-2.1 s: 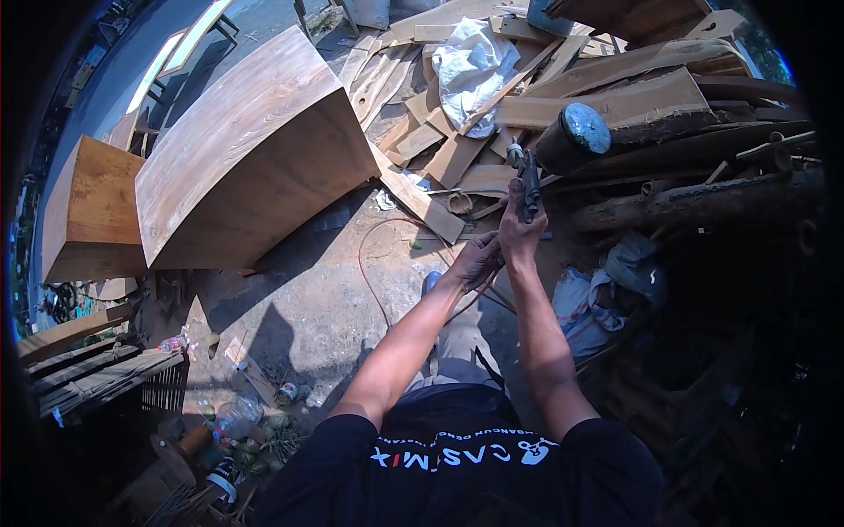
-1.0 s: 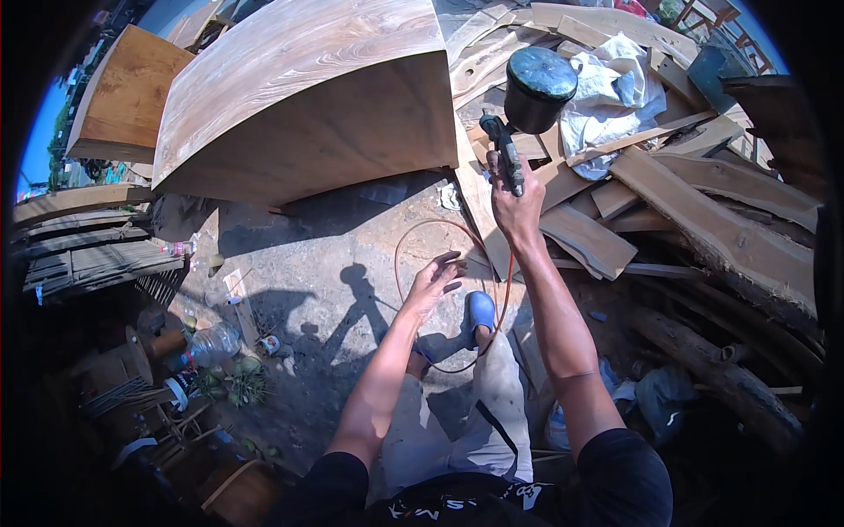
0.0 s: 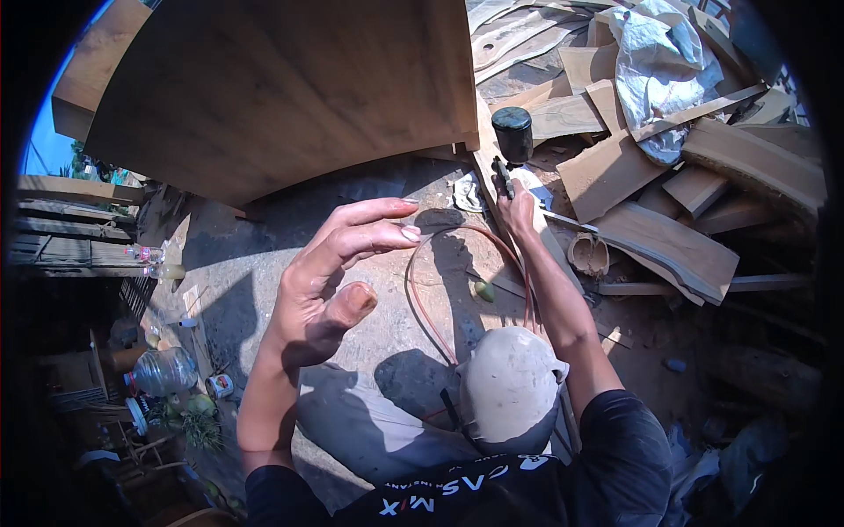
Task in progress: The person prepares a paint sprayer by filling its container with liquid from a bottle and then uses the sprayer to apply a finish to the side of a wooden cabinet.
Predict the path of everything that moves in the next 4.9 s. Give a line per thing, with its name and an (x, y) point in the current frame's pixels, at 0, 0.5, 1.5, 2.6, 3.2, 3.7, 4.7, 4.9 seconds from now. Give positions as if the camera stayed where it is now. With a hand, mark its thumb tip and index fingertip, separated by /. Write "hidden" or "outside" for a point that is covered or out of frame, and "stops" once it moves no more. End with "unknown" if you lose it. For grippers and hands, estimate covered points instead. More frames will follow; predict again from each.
spray gun with black cup: (508, 158) (532, 66) outside (511, 176) (515, 95) hidden (500, 158) (495, 171)
orange air hose: (462, 227) (458, 235) (449, 255) (459, 229) (440, 235) (439, 269) (464, 229) (464, 229)
left hand: (371, 292)/(400, 247) (394, 293)/(398, 263) (395, 301)/(398, 274) (514, 247)/(522, 243) (528, 198)/(539, 193) (454, 189)/(459, 172) (380, 378)/(389, 338) (375, 371)/(382, 332)
right hand: (501, 193)/(508, 186) (521, 107)/(532, 104) (492, 5)/(514, 17) (501, 199)/(508, 201) (512, 150)/(516, 139) outside (496, 197)/(503, 181) (490, 203)/(497, 196)

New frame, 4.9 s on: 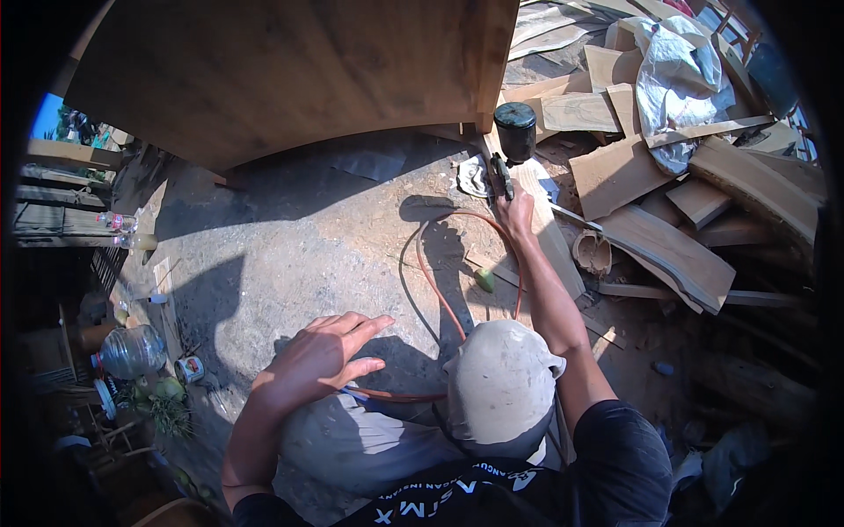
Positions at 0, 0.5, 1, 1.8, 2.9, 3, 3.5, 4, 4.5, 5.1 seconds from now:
spray gun with black cup: (506, 157) (494, 136) (499, 145) (487, 149) hidden hidden (518, 85) (495, 120) outside outside
orange air hose: (468, 213) (453, 213) (455, 213) (446, 215) (466, 258) (469, 253) (473, 223) (466, 216) (466, 246) (457, 250)
left hand: (381, 367)/(390, 322) (349, 410)/(359, 368) (332, 417)/(341, 376) (354, 408)/(359, 364) (380, 328)/(382, 289) (379, 329)/(382, 290) (377, 337)/(377, 297) (372, 337)/(374, 297) (381, 324)/(382, 286) (376, 335)/(378, 294)
right hand: (498, 188)/(505, 183) (481, 172)/(491, 166) (487, 178)/(494, 171) (477, 192)/(482, 175) unknown

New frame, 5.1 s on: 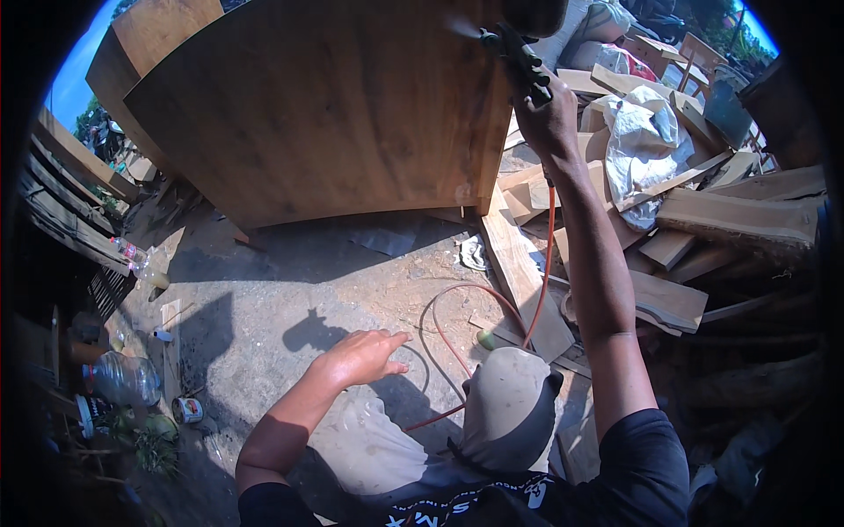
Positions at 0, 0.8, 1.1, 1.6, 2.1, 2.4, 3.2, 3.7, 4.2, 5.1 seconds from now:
spray gun with black cup: (522, 45) (480, 206) (477, 179) (509, 7) (493, 53) (478, 144) (460, 199) (479, 58) (480, 13) (443, 208)
orange air hose: (477, 287) (467, 283) (467, 282) (464, 287) (463, 286) (462, 286) (459, 283) (454, 291) (451, 292) (448, 284)
left hand: (404, 369)/(405, 337) (399, 376)/(399, 343) (401, 372)/(401, 340) (408, 367)/(408, 335) (404, 376)/(406, 341) (402, 379)/(404, 343) (399, 384)/(399, 347) (406, 381)/(410, 344) (403, 386)/(405, 351) (393, 404)/(394, 368)
right hand: (506, 71)/(513, 71) (482, 237)/(485, 235) (479, 213)/(485, 213) (492, 33)/(500, 22) (480, 83)/(490, 80) (467, 176)/(477, 175) (465, 232)/(469, 228) (468, 98)/(480, 95) (457, 30)/(470, 27) (447, 240)/(452, 236)

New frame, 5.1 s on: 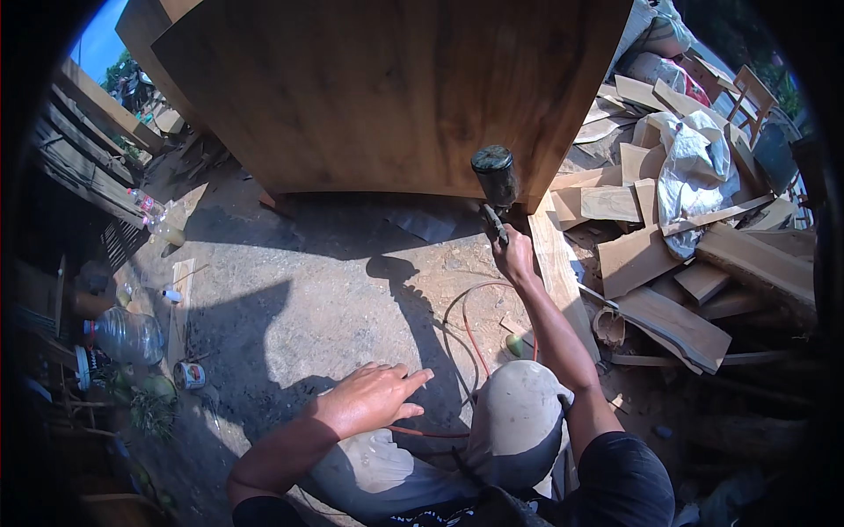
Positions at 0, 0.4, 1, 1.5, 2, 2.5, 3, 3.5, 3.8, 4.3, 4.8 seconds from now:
spray gun with black cup: (494, 202) (517, 120) outside (496, 139) (474, 211) (499, 112) outside (475, 102) (472, 176) (460, 200) (458, 56)
orange air hose: (488, 283) (493, 280) (442, 292) (438, 293) (450, 291) (458, 284) (424, 305) (440, 284) (453, 282) (452, 286) (424, 284)
left hand: (420, 411)/(426, 373) (371, 377)/(374, 345) (401, 371)/(407, 343) (376, 367)/(380, 337) (347, 384)/(343, 350) (357, 343)/(356, 302) (362, 327)/(367, 295) (331, 329)/(333, 302) (329, 334)/(331, 307) (326, 340)/(327, 314) (339, 333)/(342, 305)
right hand: (494, 237)/(500, 234) (506, 166)/(524, 173) outside (475, 168)/(489, 169) (469, 246)/(476, 239) (489, 154)/(497, 149) outside (455, 139)/(469, 141) (457, 212)/(467, 212) (455, 236)/(461, 233) (433, 96)/(455, 103)

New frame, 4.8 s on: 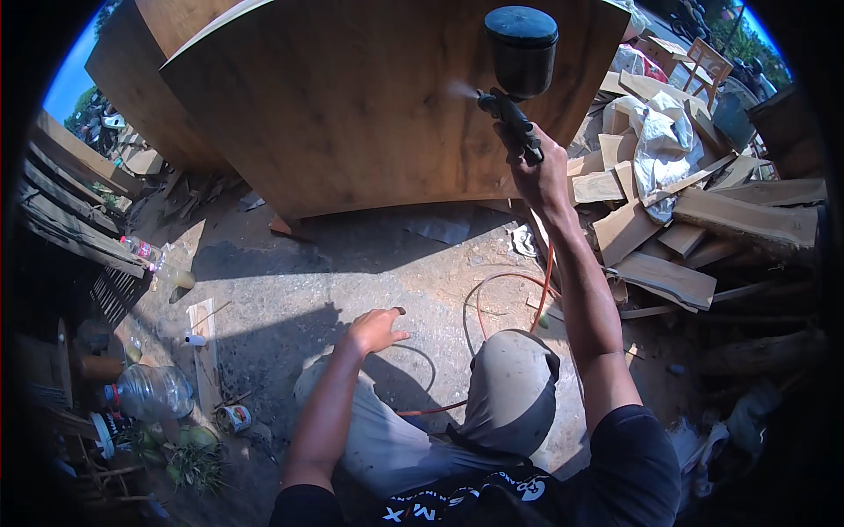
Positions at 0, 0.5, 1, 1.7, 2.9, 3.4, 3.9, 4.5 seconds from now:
spray gun with black cup: (514, 97) (525, 14) (488, 129) (466, 208) (486, 28) (459, 150) (458, 207) (454, 149)
orange air hose: (508, 275) (504, 288) (498, 278) (480, 285) (487, 282) (485, 277) (477, 291) (487, 277)
left hand: (407, 337)/(399, 313) (409, 335)/(403, 308) (406, 338)/(400, 311) (402, 354)/(395, 327) (404, 339)/(395, 315) (401, 347)/(393, 322) (401, 362)/(392, 336) (406, 349)/(398, 323)
right hand: (501, 131)/(510, 134) (490, 25)/(499, 5) (477, 159)/(486, 162) (461, 232)/(473, 237) (458, 28)/(464, 10) (450, 178)/(462, 180) (450, 230)/(460, 233) (453, 185)/(464, 187)

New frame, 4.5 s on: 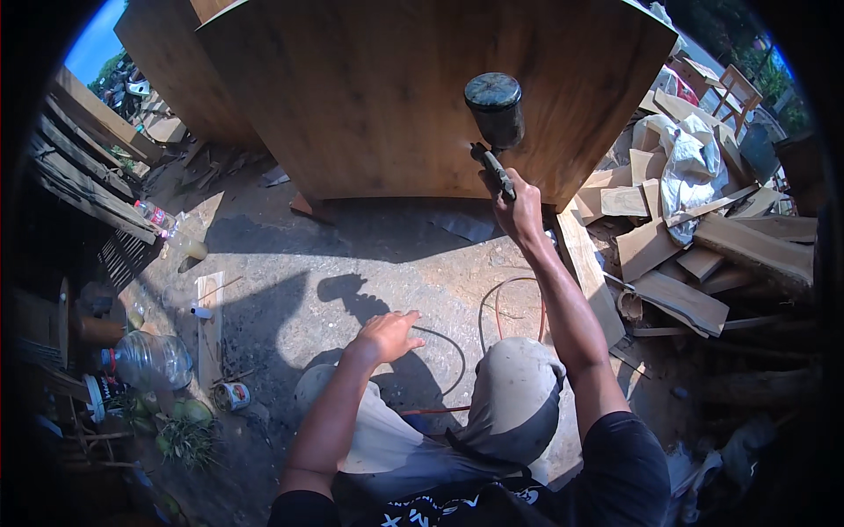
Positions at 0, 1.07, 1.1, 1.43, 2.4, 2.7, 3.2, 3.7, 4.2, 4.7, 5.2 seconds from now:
spray gun with black cup: (494, 145) (491, 127) (489, 137) (477, 192) (583, 234) (592, 241) (558, 220) (585, 238) (656, 296) (780, 358) hidden
orange air hose: (514, 278) (509, 281) (507, 280) (496, 296) (534, 277) (543, 278) (522, 278) (536, 277) (562, 251) (629, 249) hidden
left hand: (423, 342)/(417, 315) (422, 342)/(416, 314) (422, 344)/(416, 315) (415, 356)/(408, 327) (410, 360)/(404, 334) (417, 358)/(411, 331) (422, 367)/(416, 338) (417, 363)/(413, 335) (405, 439)/(386, 410) outside unknown
right hand: (490, 181)/(500, 184) (476, 152)/(488, 154) (476, 163)/(487, 164) (468, 218)/(477, 220) (567, 236)/(559, 249) (572, 250)/(573, 260) (542, 244)/(551, 241) (567, 242)/(568, 254) (632, 318)/(629, 322) (744, 443)/(733, 431) unknown

